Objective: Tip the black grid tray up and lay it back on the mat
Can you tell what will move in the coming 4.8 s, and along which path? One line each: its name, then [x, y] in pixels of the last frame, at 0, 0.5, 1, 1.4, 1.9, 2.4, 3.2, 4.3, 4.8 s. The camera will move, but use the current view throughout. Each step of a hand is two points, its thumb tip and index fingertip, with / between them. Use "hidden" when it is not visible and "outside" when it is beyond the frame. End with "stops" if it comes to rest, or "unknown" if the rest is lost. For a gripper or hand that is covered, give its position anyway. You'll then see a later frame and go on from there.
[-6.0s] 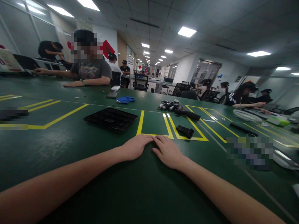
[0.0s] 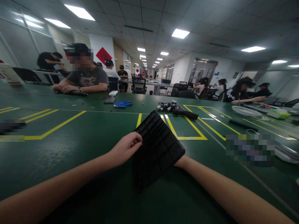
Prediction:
black grid tray: [157, 149] [157, 149] [146, 134] [107, 125] [108, 128] stops
small black plastic bracket: hidden hidden hidden [178, 132] [177, 133] [176, 135] [168, 137] hidden [178, 132]
left hand: [141, 144]/[142, 144] [143, 145]/[141, 141] [138, 137]/[133, 134] [110, 125]/[100, 131] [133, 139]/[141, 134] [156, 188]/[163, 166] [154, 218]/[164, 209] [153, 175]/[164, 161] [137, 147]/[139, 139]

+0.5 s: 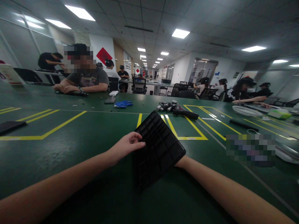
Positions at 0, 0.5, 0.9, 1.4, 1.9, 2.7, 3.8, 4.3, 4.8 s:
black grid tray: [157, 149] [147, 135] [108, 125] [108, 128] stops
small black plastic bracket: hidden hidden [178, 132] [177, 134] [177, 135] [169, 137] hidden [178, 132] [178, 132]
left hand: [144, 145]/[141, 141] [139, 137]/[133, 134] [111, 125]/[101, 131] [133, 139]/[141, 135] [156, 188]/[163, 166] [154, 218]/[165, 209] [153, 175]/[164, 161] [138, 147]/[139, 139] [118, 123]/[122, 126]

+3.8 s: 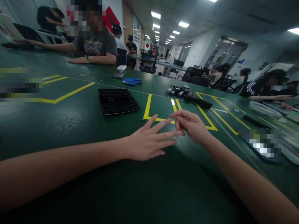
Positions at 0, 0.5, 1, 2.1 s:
black grid tray: [118, 101] [118, 101] [118, 101] [159, 110]
left hand: [164, 152]/[177, 142] [148, 125]/[149, 118] [129, 96]/[132, 101] [150, 110]/[143, 111]
right hand: [178, 117]/[172, 117] [190, 117]/[189, 115] [190, 116]/[189, 114] [167, 124]/[167, 116]

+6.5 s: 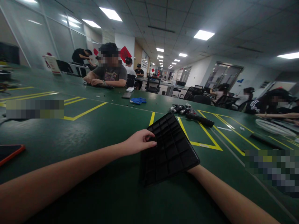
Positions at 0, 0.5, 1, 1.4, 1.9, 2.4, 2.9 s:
black grid tray: [168, 149] [168, 149] [156, 132] [129, 121] stops
left hand: [157, 145]/[155, 138] [156, 150]/[156, 141] [147, 134]/[144, 129] [128, 121]/[121, 121] [154, 144]/[158, 144] [169, 221]/[180, 196] [148, 144]/[154, 142]

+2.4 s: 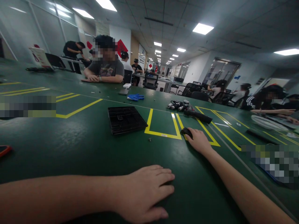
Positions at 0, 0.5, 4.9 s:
black grid tray: [126, 119] [126, 119] [166, 148]
left hand: [168, 221]/[179, 195] [146, 142]/[152, 140] [148, 136]/[149, 134]

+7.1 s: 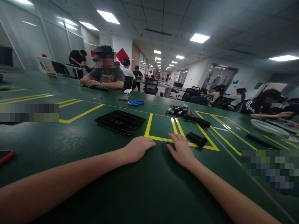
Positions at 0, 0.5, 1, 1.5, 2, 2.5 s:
left hand: [150, 145]/[156, 145] [165, 206]/[165, 202] [168, 211]/[174, 189] [161, 169]/[169, 153] [158, 159]/[157, 144] [142, 142]/[148, 141]
right hand: [169, 144]/[168, 134] [149, 179]/[144, 172] [152, 168]/[151, 176] [187, 130]/[185, 129] [190, 137]/[192, 131] [190, 137]/[191, 133]

